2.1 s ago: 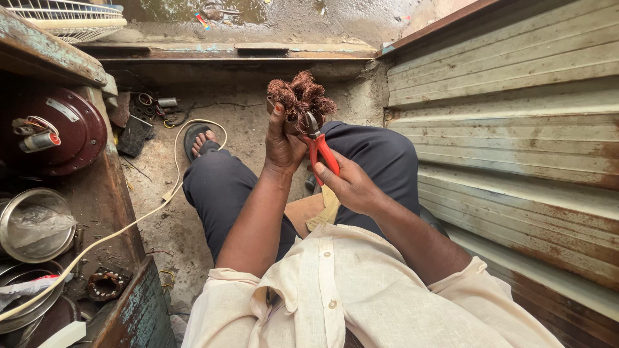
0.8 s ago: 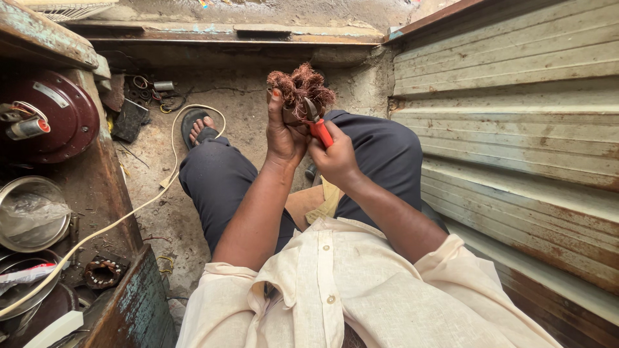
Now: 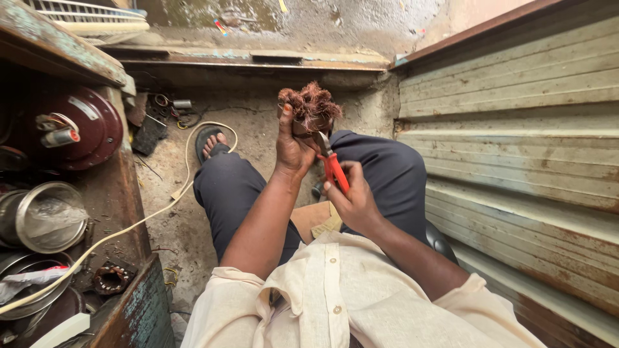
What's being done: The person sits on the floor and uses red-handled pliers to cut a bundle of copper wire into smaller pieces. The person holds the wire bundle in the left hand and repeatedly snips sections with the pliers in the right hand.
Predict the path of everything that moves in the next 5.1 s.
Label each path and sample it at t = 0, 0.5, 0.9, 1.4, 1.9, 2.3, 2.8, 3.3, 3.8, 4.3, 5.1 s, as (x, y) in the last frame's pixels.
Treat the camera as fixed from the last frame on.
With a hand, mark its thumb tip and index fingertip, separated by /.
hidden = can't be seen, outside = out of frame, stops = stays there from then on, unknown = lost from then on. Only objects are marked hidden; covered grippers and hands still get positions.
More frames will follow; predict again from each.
copper wire bundle on motor core: (309, 109) (314, 110) (320, 112) (312, 110) (308, 108) (303, 107) (295, 109) (303, 106) (328, 110) (341, 128) (207, 275)
red-handled cutting pliers: (332, 164) (332, 180) (336, 175) (332, 159) (328, 154) (322, 148) (315, 149) (322, 145) (333, 150) (347, 175) (257, 306)
left hand: (285, 109)/(302, 95) (290, 113)/(303, 94) (295, 118)/(316, 101) (289, 119)/(310, 102) (285, 118)/(305, 103) (280, 113)/(300, 99) (269, 111)/(288, 98) (276, 107)/(291, 95) (302, 101)/(329, 91) (309, 121)/(337, 104) (140, 291)/(183, 259)
right hand: (329, 184)/(337, 171) (333, 200)/(323, 188) (337, 192)/(326, 182) (334, 176)/(324, 167) (331, 171)/(321, 161) (319, 167)/(312, 157) (306, 168)/(304, 159) (315, 157)/(315, 147) (323, 162)/(326, 145) (332, 189)/(334, 179) (247, 321)/(241, 308)

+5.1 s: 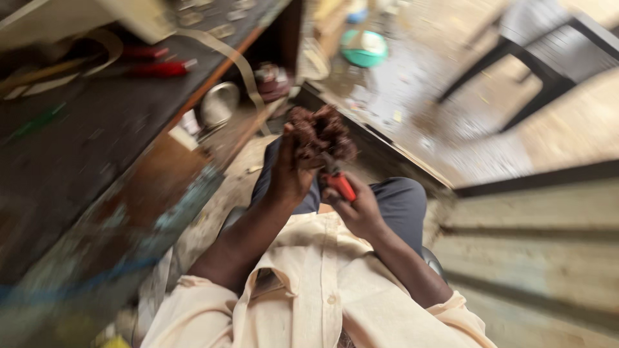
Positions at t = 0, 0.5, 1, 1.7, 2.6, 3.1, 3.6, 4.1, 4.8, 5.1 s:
copper wire bundle on motor core: (319, 135) (182, 144) (103, 146) (66, 158) (57, 226) (26, 261) (21, 240) (31, 236) (28, 239) (17, 252)
red-handled cutting pliers: (338, 181) (237, 173) (155, 174) (160, 177) (180, 240) (149, 232) (141, 225) (136, 227) (116, 229) (127, 226)
left hand: (286, 131)/(309, 125) (152, 164)/(154, 136) (58, 154)/(67, 140) (49, 184)/(23, 155) (36, 255)/(49, 242) (18, 279)/(21, 268) (20, 258)/(24, 253) (52, 252)/(31, 252) (52, 257)/(25, 253) (36, 268)/outside
right hand: (328, 193)/(326, 184) (247, 199)/(230, 177) (159, 201)/(151, 178) (165, 200)/(158, 185) (179, 248)/(158, 240) (148, 248)/(141, 240) (146, 245)/(143, 235) (137, 248)/(133, 229) (118, 249)/(117, 227) (120, 242)/(125, 232)

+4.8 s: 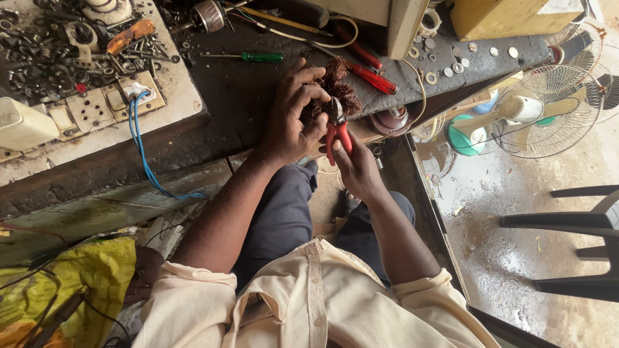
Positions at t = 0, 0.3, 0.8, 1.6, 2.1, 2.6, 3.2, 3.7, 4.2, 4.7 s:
copper wire bundle on motor core: (332, 94) (332, 96) (341, 98) (341, 92) (339, 89) (349, 92) (346, 99) (342, 102) (348, 96) (348, 102)
red-handled cutting pliers: (338, 130) (337, 134) (339, 138) (337, 145) (330, 158) (347, 156) (349, 168) (339, 200) (376, 171) (380, 110)
left hand: (322, 115)/(324, 99) (325, 113)/(323, 87) (339, 99)/(327, 95) (328, 83)/(325, 89) (327, 79)/(327, 86) (338, 78)/(331, 88) (340, 105)/(332, 76) (341, 125)/(337, 119) (338, 130)/(333, 130) (335, 142)/(331, 142)
right hand: (334, 143)/(329, 130) (330, 141)/(323, 137) (326, 139)/(319, 142) (325, 152)/(319, 151) (333, 170)/(314, 165) (347, 173)/(330, 164) (351, 179)/(334, 164) (340, 211)/(330, 201) (350, 188)/(370, 161) (348, 124)/(396, 89)

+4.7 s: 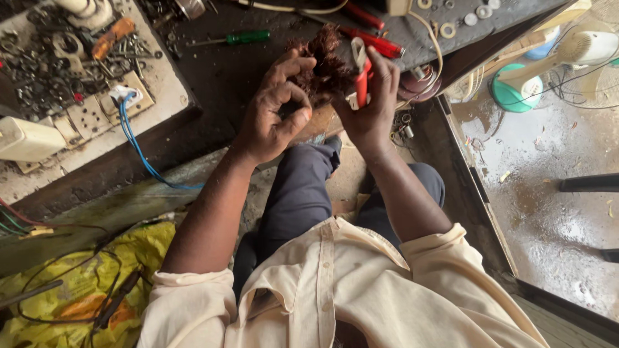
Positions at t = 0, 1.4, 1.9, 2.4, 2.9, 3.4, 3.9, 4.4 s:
copper wire bundle on motor core: (322, 68) (316, 64) (314, 62) (326, 55) (325, 56) (326, 62) stops
red-handled cutting pliers: (362, 73) (362, 57) (360, 56) (361, 54) (358, 55) (368, 73) (345, 134) (338, 113)
left hand: (309, 112)/(305, 113) (258, 83)/(258, 81) (270, 87)/(260, 62) (336, 94)/(317, 66) (321, 91)/(314, 78) (321, 89)/(312, 74) stops
right hand: (332, 93)/(373, 47) (345, 72)/(354, 48) (343, 74)/(352, 49) (344, 71)/(351, 45) (342, 73)/(351, 49) (353, 92)/(368, 66) (339, 154)/(337, 141) (333, 136)/(335, 127)

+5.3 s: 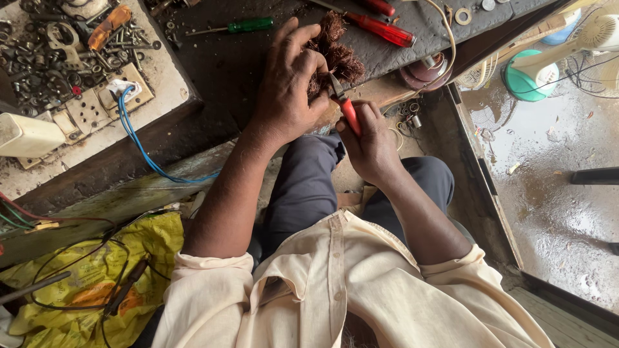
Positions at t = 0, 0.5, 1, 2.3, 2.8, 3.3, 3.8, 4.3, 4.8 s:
copper wire bundle on motor core: (331, 56) (330, 55) (330, 55) (333, 61) (336, 61) (343, 64) (340, 64) (345, 66) (344, 70)
left hand: (323, 90)/(319, 71) (325, 90)/(319, 68) (323, 91)/(317, 71) (324, 91)/(315, 75) (328, 91)/(318, 76) (331, 96)/(324, 78) (329, 100)/(322, 82) stops
right hand: (339, 125)/(344, 111) (339, 125)/(341, 109) (332, 125)/(348, 116) (331, 124)/(341, 123) stops

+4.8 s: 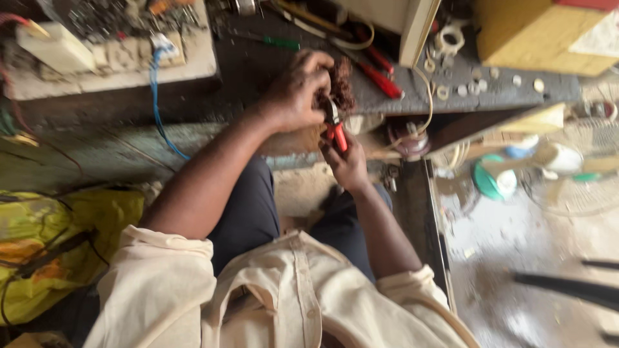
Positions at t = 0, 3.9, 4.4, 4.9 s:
copper wire bundle on motor core: (338, 87) hidden hidden (315, 99)
red-handled cutting pliers: (337, 130) (335, 124) (357, 128) (331, 131)
right hand: (322, 142)/(325, 135) (327, 133)/(325, 125) (342, 125)/(343, 122) (323, 140)/(323, 133)

